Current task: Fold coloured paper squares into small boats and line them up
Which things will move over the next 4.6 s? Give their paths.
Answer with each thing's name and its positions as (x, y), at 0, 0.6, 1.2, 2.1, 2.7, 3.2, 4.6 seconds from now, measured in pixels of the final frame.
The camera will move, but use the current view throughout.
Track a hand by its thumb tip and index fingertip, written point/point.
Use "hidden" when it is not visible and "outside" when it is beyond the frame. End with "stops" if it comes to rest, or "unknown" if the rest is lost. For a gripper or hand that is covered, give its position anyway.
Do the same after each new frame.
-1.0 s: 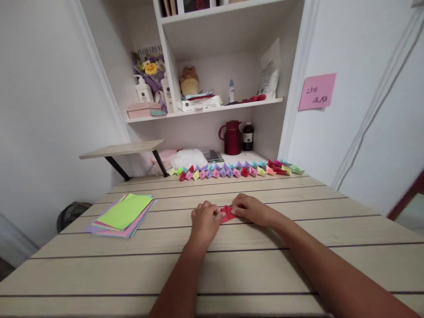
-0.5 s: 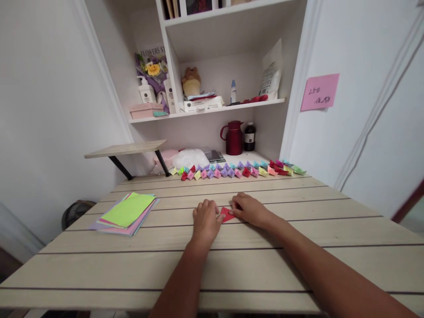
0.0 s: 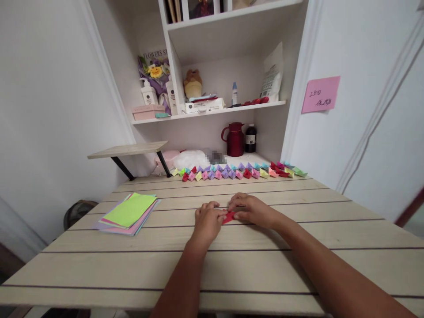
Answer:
red folded paper: (229, 216) (229, 217) (225, 214) (225, 212) (225, 212) (219, 212) (225, 206)
left hand: (224, 216)/(230, 215) (224, 215)/(229, 213) (225, 219)/(228, 212) (222, 213)/(228, 215) (222, 212)/(228, 214) (217, 205)/(222, 214) (222, 203)/(222, 209)
right hand: (236, 217)/(229, 213) (237, 218)/(229, 213) (234, 212)/(229, 212) (229, 210)/(228, 212) (228, 211)/(227, 211) (223, 208)/(222, 211) (227, 206)/(227, 204)

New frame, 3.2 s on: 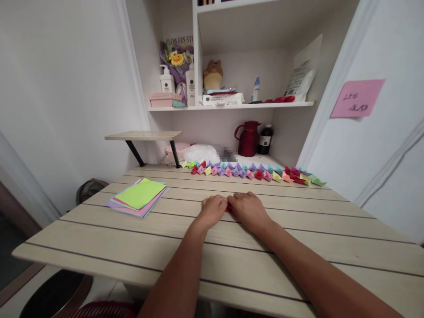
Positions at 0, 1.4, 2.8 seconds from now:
red folded paper: (228, 208) (236, 203) (236, 196)
left hand: (227, 200)/(231, 210) (234, 198)/(233, 205) (239, 202)/(235, 197)
right hand: (232, 205)/(231, 208) (238, 202)/(238, 200) (240, 203)/(239, 199)

